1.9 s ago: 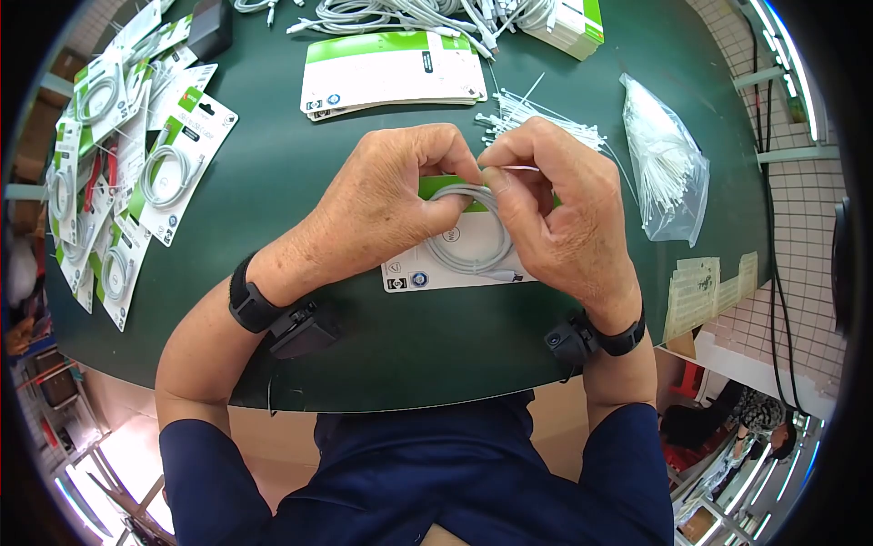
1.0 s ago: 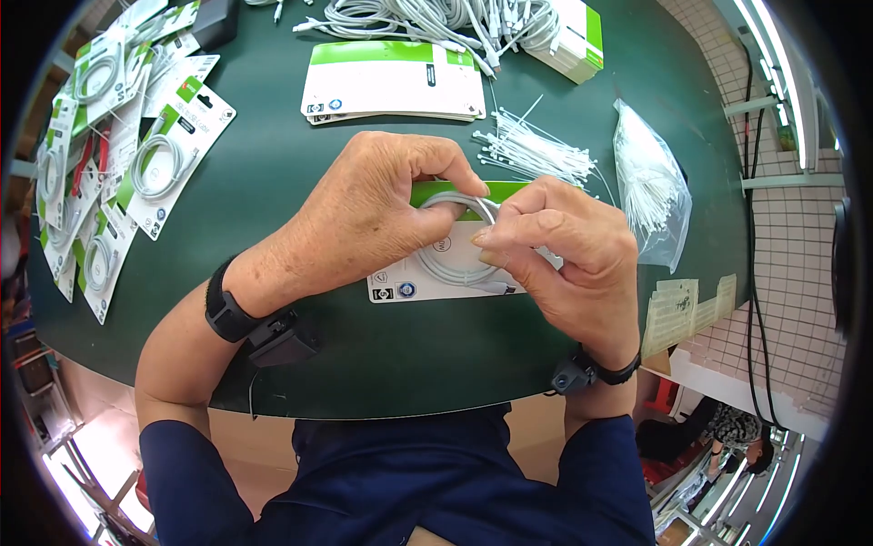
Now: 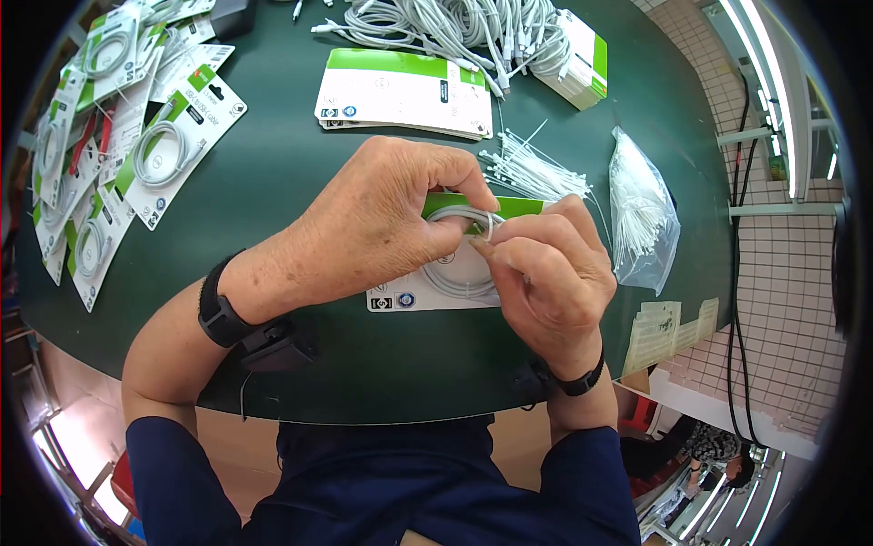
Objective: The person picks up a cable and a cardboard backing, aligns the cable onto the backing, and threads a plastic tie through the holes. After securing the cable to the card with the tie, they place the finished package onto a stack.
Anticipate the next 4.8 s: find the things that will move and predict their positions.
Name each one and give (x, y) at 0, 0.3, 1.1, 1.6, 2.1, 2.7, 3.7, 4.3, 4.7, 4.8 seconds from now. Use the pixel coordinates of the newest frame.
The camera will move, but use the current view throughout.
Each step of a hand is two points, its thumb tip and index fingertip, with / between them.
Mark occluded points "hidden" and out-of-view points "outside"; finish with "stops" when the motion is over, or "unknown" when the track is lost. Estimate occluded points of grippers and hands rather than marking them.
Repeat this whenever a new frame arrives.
green and white backing card: (472, 254) (469, 260) (515, 255) (510, 281) (526, 277) (519, 259) (481, 215) (474, 205) (476, 183) (477, 165)
coiled white cable: (464, 253) (460, 257) (484, 255) (480, 282) (501, 280) (499, 263) (463, 225) (461, 216) (446, 194) (444, 181)
white zip tie: (490, 228) (479, 234) (470, 218) (498, 212) (498, 220) (484, 201) (455, 150) (456, 142) hidden hidden
left hand: (454, 221)/(478, 208) (452, 225)/(474, 214) (452, 217)/(495, 202) (445, 250)/(505, 241) (468, 282)/(518, 262) (473, 239)/(508, 236) (435, 207)/(464, 189) (435, 196)/(470, 176) (439, 173)/(445, 146) (443, 159)/(436, 131)
right hand: (487, 243)/(507, 254) (490, 249)/(491, 256) (542, 237)/(510, 194) (514, 211)/(526, 206) (520, 204)/(528, 204) (510, 200)/(511, 193) (494, 216)/(511, 208) (487, 198)/(515, 204) (504, 191)/(561, 142) (520, 188)/(587, 132)

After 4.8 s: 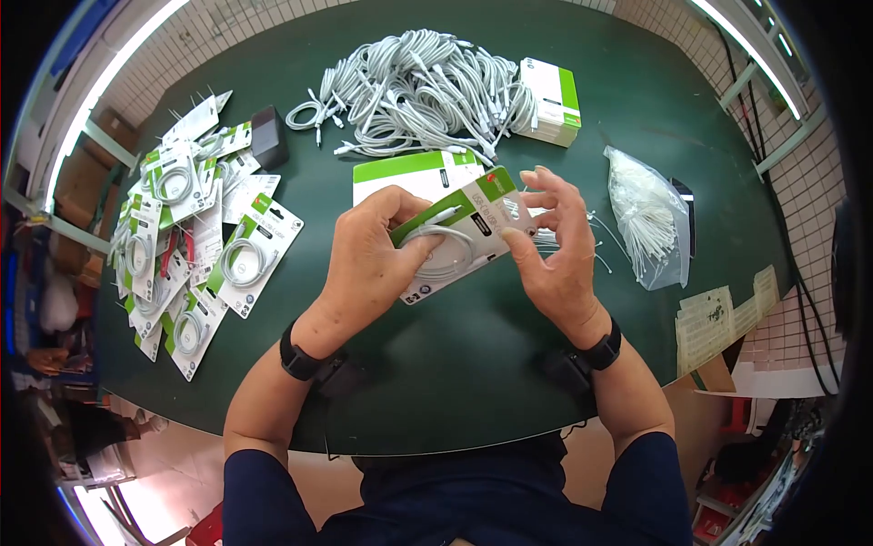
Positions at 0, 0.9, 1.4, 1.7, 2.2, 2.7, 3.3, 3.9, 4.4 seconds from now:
green and white backing card: (458, 233) (488, 230) (475, 241) (474, 243) (475, 239) (479, 245) (476, 247) (484, 248) (484, 253)
coiled white cable: (439, 251) (475, 264) (475, 264) (478, 264) (480, 257) (482, 262) (478, 266) (482, 270) (481, 274)
left hand: (436, 236)/(426, 218) (478, 243)/(490, 216) (481, 242)/(485, 231) (481, 245)/(485, 235) (476, 244)/(478, 230) (482, 244)/(481, 231) (480, 251)/(482, 231) (482, 256)/(486, 233) (483, 258)/(490, 238)
right hand: (496, 240)/(530, 179) (501, 236)/(491, 215) (493, 227)/(486, 207) (498, 222)/(488, 199) (503, 216)/(496, 184) (491, 237)/(495, 198) (496, 230)/(497, 202) (501, 235)/(504, 207) unknown

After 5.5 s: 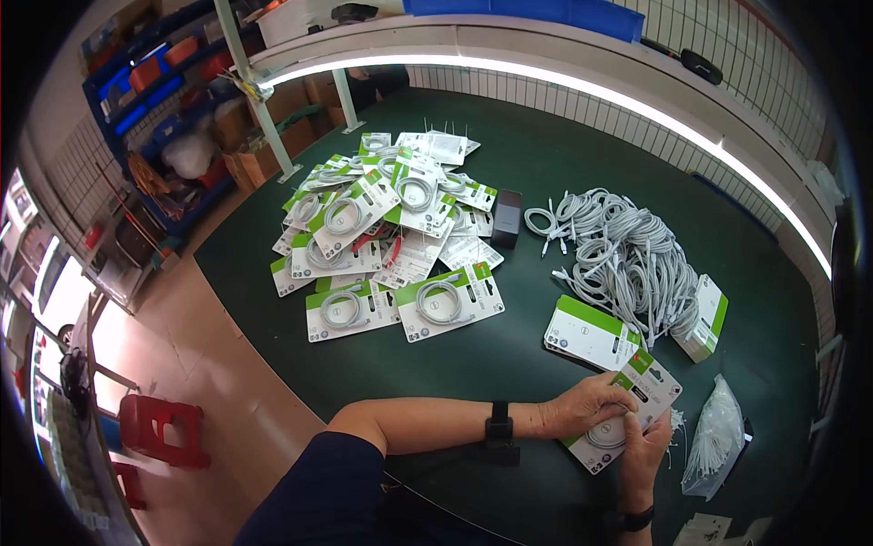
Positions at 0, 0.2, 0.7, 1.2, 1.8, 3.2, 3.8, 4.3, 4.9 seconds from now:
green and white backing card: (619, 414) (635, 407) (645, 407) (632, 410) (650, 403) (627, 407) (623, 417) (625, 417) (634, 356)
coiled white cable: (608, 427) (620, 421) (629, 422) (619, 423) (633, 415) (627, 410) (622, 416) (624, 416) (633, 367)
left hand: (620, 416)/(629, 407) (623, 412)/(641, 392) (631, 409)/(636, 394) (623, 400)/(628, 396) (624, 416)/(624, 402) (632, 394)/(624, 330) (625, 405)/(624, 376) (627, 406)/(631, 391) (626, 356)/(628, 337)
right hand: (628, 414)/(644, 392) (638, 413)/(655, 392) (647, 413)/(662, 390) (634, 412)/(650, 390) (656, 407)/(663, 389) (629, 422)/(648, 399) (639, 414)/(638, 405) (643, 412)/(638, 404) (658, 412)/(661, 407)

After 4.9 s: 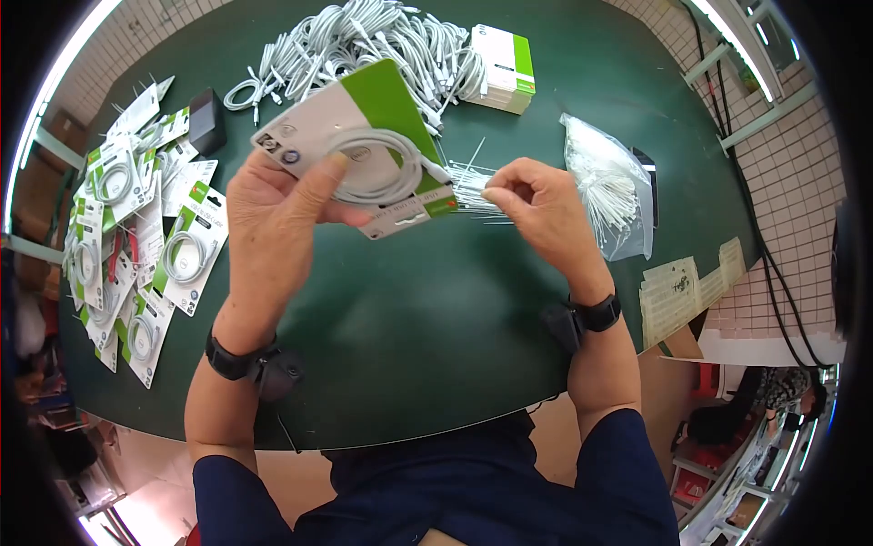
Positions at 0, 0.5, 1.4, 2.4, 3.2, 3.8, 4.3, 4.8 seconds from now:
green and white backing card: (362, 150) (351, 138) (378, 170) (387, 187) (394, 204) (465, 298) (409, 253) (428, 261)
coiled white cable: (372, 165) (362, 154) hidden hidden hidden hidden (409, 250) (426, 263)
white zip tie: hidden hidden (391, 119) hidden hidden (381, 217) hidden hidden
white zip tie: (477, 190) (503, 230) (506, 192) (502, 264) (465, 251) (488, 249) (420, 240) (443, 236)
left hand: (338, 160)/(338, 134) (325, 153)/(318, 123) (366, 184)/(365, 154) (406, 235)/(382, 221) (416, 255)/(410, 237) (451, 293)/(447, 284) (371, 187)/(396, 183) (418, 229)/(426, 202)
right hand: (488, 193)/(492, 185) (521, 227)/(526, 223) (502, 176)/(498, 173) (455, 247)/(459, 239) (441, 252)/(438, 238) (472, 288)/(465, 263) (440, 245)/(429, 241) (442, 238)/(450, 236)

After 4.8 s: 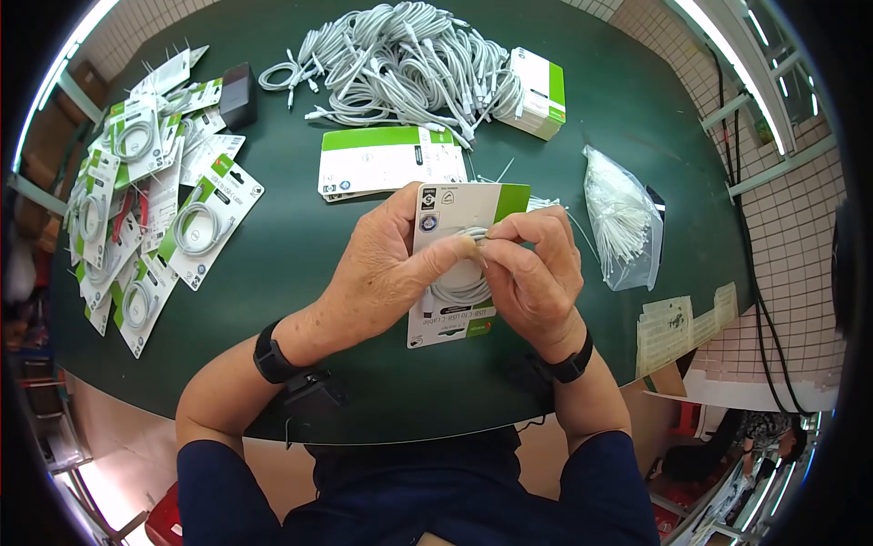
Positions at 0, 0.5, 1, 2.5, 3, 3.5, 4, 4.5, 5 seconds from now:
green and white backing card: (462, 268) (454, 246) (454, 246) (459, 267) stops
coiled white cable: (460, 269) (458, 243) (458, 244) (462, 267) (461, 267) (461, 267) (461, 268) stops
left hand: (459, 236)/(467, 211) (443, 224)/(452, 194) (440, 221)/(450, 195) (458, 243)/(468, 216) unknown
right hand: (476, 247)/(488, 247) (467, 272)/(483, 278) (459, 289)/(483, 291) (484, 259)/(479, 256) (481, 255)/(482, 253) (478, 254)/(481, 252) (479, 251)/(481, 250) (487, 238)/(488, 229) (484, 242)/(482, 234)

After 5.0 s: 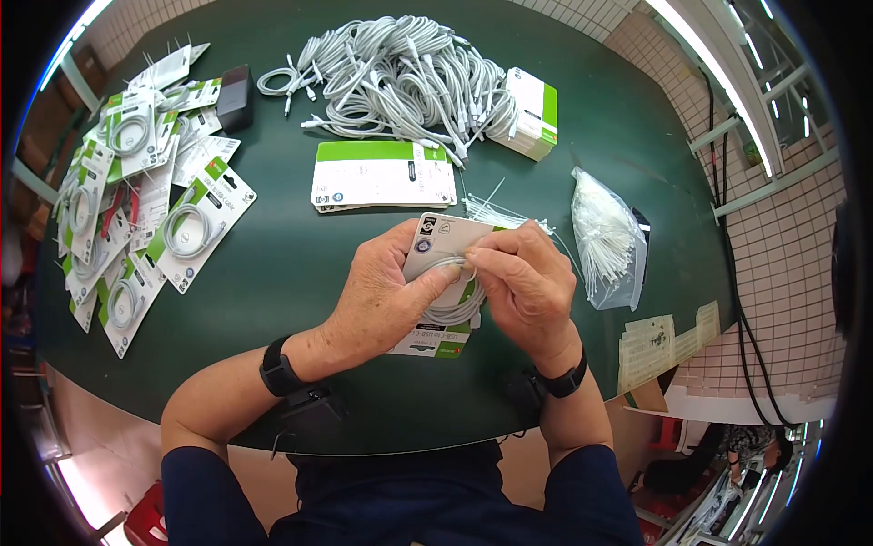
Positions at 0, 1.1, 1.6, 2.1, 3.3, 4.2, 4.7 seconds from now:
green and white backing card: (446, 288) (478, 310) (473, 310) (435, 300) (464, 252) (452, 253) (458, 246)
coiled white cable: (449, 291) (478, 315) (472, 315) (438, 304) (461, 237) (456, 229) (460, 224)
white zip tie: (471, 273) (483, 303) (473, 291) hidden (463, 205) (455, 200) (463, 192)
left hand: (458, 268)/(461, 238) (476, 306)/(477, 267) (476, 302)/(474, 264) (453, 265)/(442, 241) (452, 286)/(459, 261) (440, 266)/(453, 246) (441, 268)/(450, 231)
right hand: (475, 261)/(475, 253) (496, 268)/(489, 267) (474, 249)/(487, 255) (507, 221)/(505, 227) (479, 239)/(480, 238) (471, 227)/(465, 222) (484, 220)/(471, 214)

